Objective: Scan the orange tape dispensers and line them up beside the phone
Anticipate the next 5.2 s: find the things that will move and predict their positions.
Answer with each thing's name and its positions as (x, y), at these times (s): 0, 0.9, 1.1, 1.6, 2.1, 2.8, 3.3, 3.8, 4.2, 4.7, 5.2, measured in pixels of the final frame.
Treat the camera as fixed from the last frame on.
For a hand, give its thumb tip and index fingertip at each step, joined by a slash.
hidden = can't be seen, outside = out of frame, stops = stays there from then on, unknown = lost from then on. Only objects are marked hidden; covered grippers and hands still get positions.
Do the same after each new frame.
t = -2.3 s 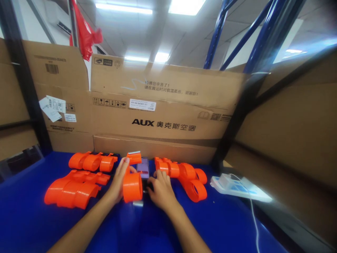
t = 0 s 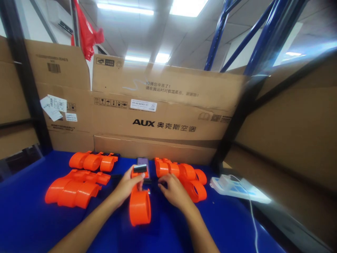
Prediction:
orange tape dispenser: (140, 201) (140, 203) (140, 204) (140, 205) (140, 206) (140, 205) (140, 206) (139, 206) (139, 206) (138, 206) (134, 195)
blue plastic side cover: hidden (155, 175) (156, 175) (158, 179) (153, 176) (151, 176) (151, 177) (150, 176) (147, 174) (143, 173) (135, 166)
right hand: (160, 182)/(159, 182) (160, 174)/(159, 174) (159, 173)/(161, 175) (162, 177)/(161, 181) (154, 177)/(154, 178) (152, 179)/(153, 183) (154, 180)/(152, 172) (156, 171)/(150, 168) (151, 172)/(153, 171) (157, 170)/(151, 171) (153, 198)/(156, 195)

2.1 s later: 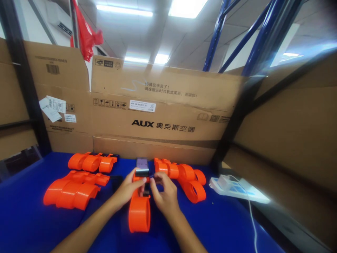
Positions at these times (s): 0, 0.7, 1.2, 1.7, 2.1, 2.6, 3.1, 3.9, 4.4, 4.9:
orange tape dispenser: (140, 207) (139, 206) (139, 207) (138, 207) (138, 207) (137, 206) (133, 196) (135, 202) (140, 192) (149, 184)
blue plastic side cover: (152, 177) (150, 177) (150, 177) (149, 177) (146, 174) (143, 174) (134, 167) (137, 172) (134, 169) (146, 176)
right hand: (153, 178)/(154, 179) (151, 180)/(153, 184) (153, 181)/(152, 173) (155, 172)/(149, 169) (150, 173)/(153, 172) (156, 171)/(151, 172) (152, 199)/(156, 196) (159, 174)/(156, 173) (156, 178)/(155, 166) (154, 180)/(154, 169)

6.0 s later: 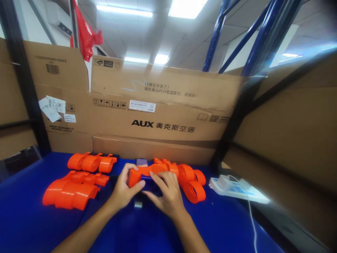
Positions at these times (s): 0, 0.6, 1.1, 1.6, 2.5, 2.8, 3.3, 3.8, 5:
orange tape dispenser: (146, 174) (151, 175) (133, 161) (125, 161) (123, 163) (120, 163) stops
orange tape dispenser: (159, 162) (159, 162) (159, 162) (159, 162) (159, 162) (159, 169) (159, 169) (146, 168) (120, 172)
black plastic strip: hidden (150, 173) (146, 148) (132, 155) hidden hidden hidden hidden hidden
blue plastic side cover: (148, 181) (163, 174) (146, 155) hidden hidden hidden hidden hidden hidden
left hand: (143, 181)/(138, 170) (150, 191)/(145, 162) (134, 163)/(130, 153) (129, 163)/(121, 157) (128, 161)/(123, 153) (134, 165)/(135, 160) (134, 166)/(135, 163) (137, 165)/(139, 156) (120, 155)/(122, 161)
right hand: (148, 189)/(151, 172) (159, 180)/(161, 165) (173, 172)/(159, 164) (174, 172)/(157, 172) (165, 176)/(162, 158) (165, 177)/(160, 161) (162, 176)/(161, 162) (151, 181)/(148, 165) (151, 190)/(148, 190)

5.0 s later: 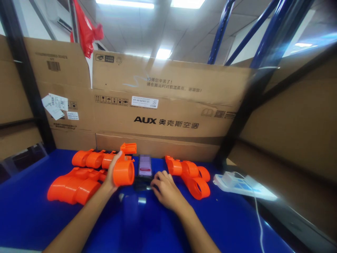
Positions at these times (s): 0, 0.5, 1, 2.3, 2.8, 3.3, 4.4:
orange tape dispenser: (124, 169) (127, 170) hidden (141, 196) (144, 191) (143, 190) (147, 195)
thin metal blade: hidden (146, 189) (150, 173) (158, 167) (154, 162) (146, 161) (148, 163)
right hand: (154, 186)/(152, 186) (155, 186)/(153, 187) (157, 173)/(156, 177) (161, 170)/(161, 171) (163, 168)/(160, 163) (155, 174)/(150, 166) (161, 172)/(161, 167)

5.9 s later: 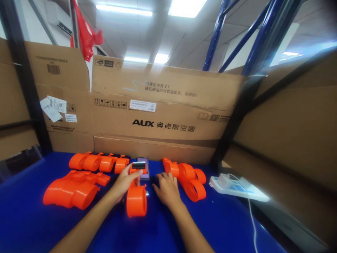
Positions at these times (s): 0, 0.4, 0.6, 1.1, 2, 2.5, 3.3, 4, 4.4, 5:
orange tape dispenser: (136, 195) (137, 196) (137, 196) (138, 198) (139, 198) (138, 210) (132, 195) (134, 195) (133, 196) (138, 197)
blue plastic side cover: hidden (158, 182) (158, 173) (150, 173) (148, 172) (150, 178) (135, 169) (136, 166) (135, 166) (139, 167)
left hand: (142, 170)/(140, 169) (143, 171)/(141, 171) (143, 171)/(141, 169) (144, 172)/(142, 171) (144, 172)/(143, 172) (150, 185)/(149, 166) (136, 164)/(145, 165) (137, 163)/(144, 164) (137, 164)/(145, 164) (141, 167)/(147, 167)
right hand: (155, 182)/(156, 178) (157, 182)/(156, 179) (156, 174)/(154, 171) (152, 177)/(150, 167) (151, 178)/(148, 166) (154, 173)/(149, 167) (157, 191)/(162, 197) (158, 190)/(161, 193) (163, 170)/(166, 177) (157, 173)/(158, 169)

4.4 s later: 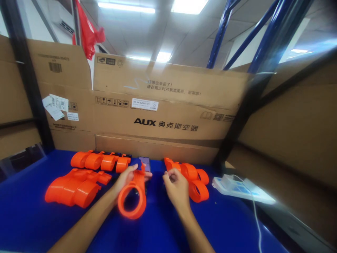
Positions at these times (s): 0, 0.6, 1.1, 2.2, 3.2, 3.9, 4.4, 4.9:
orange tape dispenser: (134, 195) (139, 196) (141, 192) (151, 184) (150, 174) (151, 187) (144, 183) (146, 172)
black plastic strip: hidden hidden hidden hidden hidden (144, 170) (138, 159) (141, 151)
blue plastic side cover: (137, 166) (140, 166) (139, 165) (156, 173) (152, 179) (154, 176) (148, 165) (147, 157)
left hand: (138, 163)/(146, 164) (142, 167)/(148, 167) (139, 163)/(149, 163) (147, 176)/(144, 159) (146, 182)/(141, 168) (145, 189)/(145, 161) (138, 165)/(137, 162) (133, 158)/(136, 157)
right hand: (165, 170)/(168, 177) (159, 173)/(160, 168) (152, 182)/(147, 166) (156, 179)/(157, 164) (151, 187)/(156, 170) (161, 180)/(154, 173) (154, 185)/(152, 167) (146, 188)/(154, 164)

